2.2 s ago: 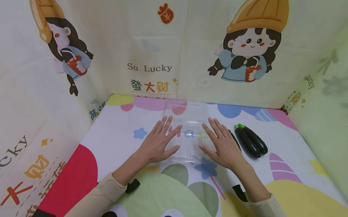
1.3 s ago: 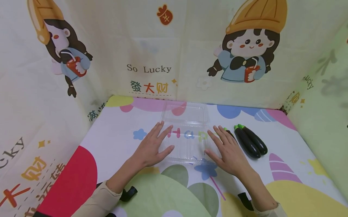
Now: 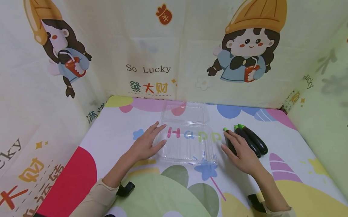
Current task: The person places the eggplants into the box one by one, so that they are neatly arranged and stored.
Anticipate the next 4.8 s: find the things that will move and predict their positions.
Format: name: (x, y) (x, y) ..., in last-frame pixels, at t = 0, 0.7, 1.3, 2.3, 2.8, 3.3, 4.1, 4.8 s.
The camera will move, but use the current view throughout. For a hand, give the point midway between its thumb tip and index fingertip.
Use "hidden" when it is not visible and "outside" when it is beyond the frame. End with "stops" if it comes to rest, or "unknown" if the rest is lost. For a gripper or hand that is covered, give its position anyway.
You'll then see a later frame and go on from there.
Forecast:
dark purple eggplant with green stem: (231, 143) (231, 143) (227, 142) (227, 142) (226, 138) (225, 135) (216, 132) (205, 133)
right hand: (224, 142) (227, 143) (226, 146) (227, 145) (227, 141) (224, 138) (216, 136) (205, 138)

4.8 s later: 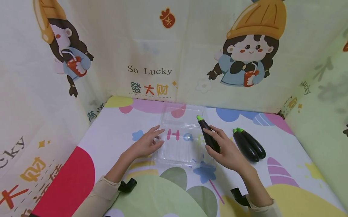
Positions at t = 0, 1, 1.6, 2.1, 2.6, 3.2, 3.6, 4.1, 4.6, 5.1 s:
dark purple eggplant with green stem: (209, 135) (197, 138) (191, 141) (188, 141) stops
right hand: (205, 140) (196, 143) (191, 145) (189, 146) (188, 146) (189, 142) (188, 141) (190, 140) (195, 143) (202, 144)

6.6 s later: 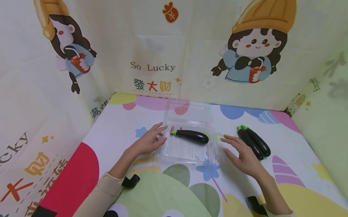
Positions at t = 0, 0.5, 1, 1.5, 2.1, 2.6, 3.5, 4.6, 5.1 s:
dark purple eggplant with green stem: (250, 143) (250, 143) (250, 143) (250, 143) (250, 143) (248, 144) (247, 146) (243, 143) (240, 141)
right hand: (224, 146) (232, 146) (238, 146) (245, 145) (249, 145) (249, 145) (247, 149) (245, 147) (241, 147)

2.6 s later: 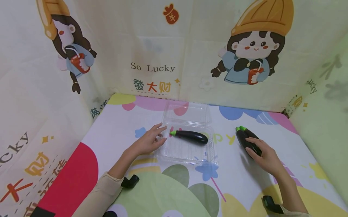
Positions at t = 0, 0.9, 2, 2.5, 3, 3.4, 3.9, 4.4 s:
dark purple eggplant with green stem: (247, 144) (246, 146) (242, 143) (239, 141) (234, 139) (232, 138) (228, 137) (222, 136)
right hand: (247, 146) (245, 149) (243, 148) (240, 147) (236, 146) (235, 144) (231, 144) (226, 143)

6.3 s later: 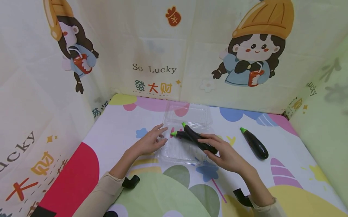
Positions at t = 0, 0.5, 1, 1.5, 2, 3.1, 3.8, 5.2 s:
dark purple eggplant with green stem: (198, 140) (195, 142) (193, 144) (191, 146) stops
right hand: (202, 149) (199, 150) (199, 151) (197, 152) (197, 150) (206, 149) (213, 150) (227, 146)

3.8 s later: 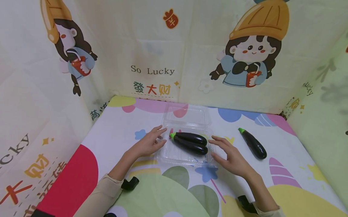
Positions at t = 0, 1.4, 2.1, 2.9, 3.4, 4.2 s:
right hand: (212, 150) (225, 147) (234, 144) (240, 142) (244, 142) (250, 142)

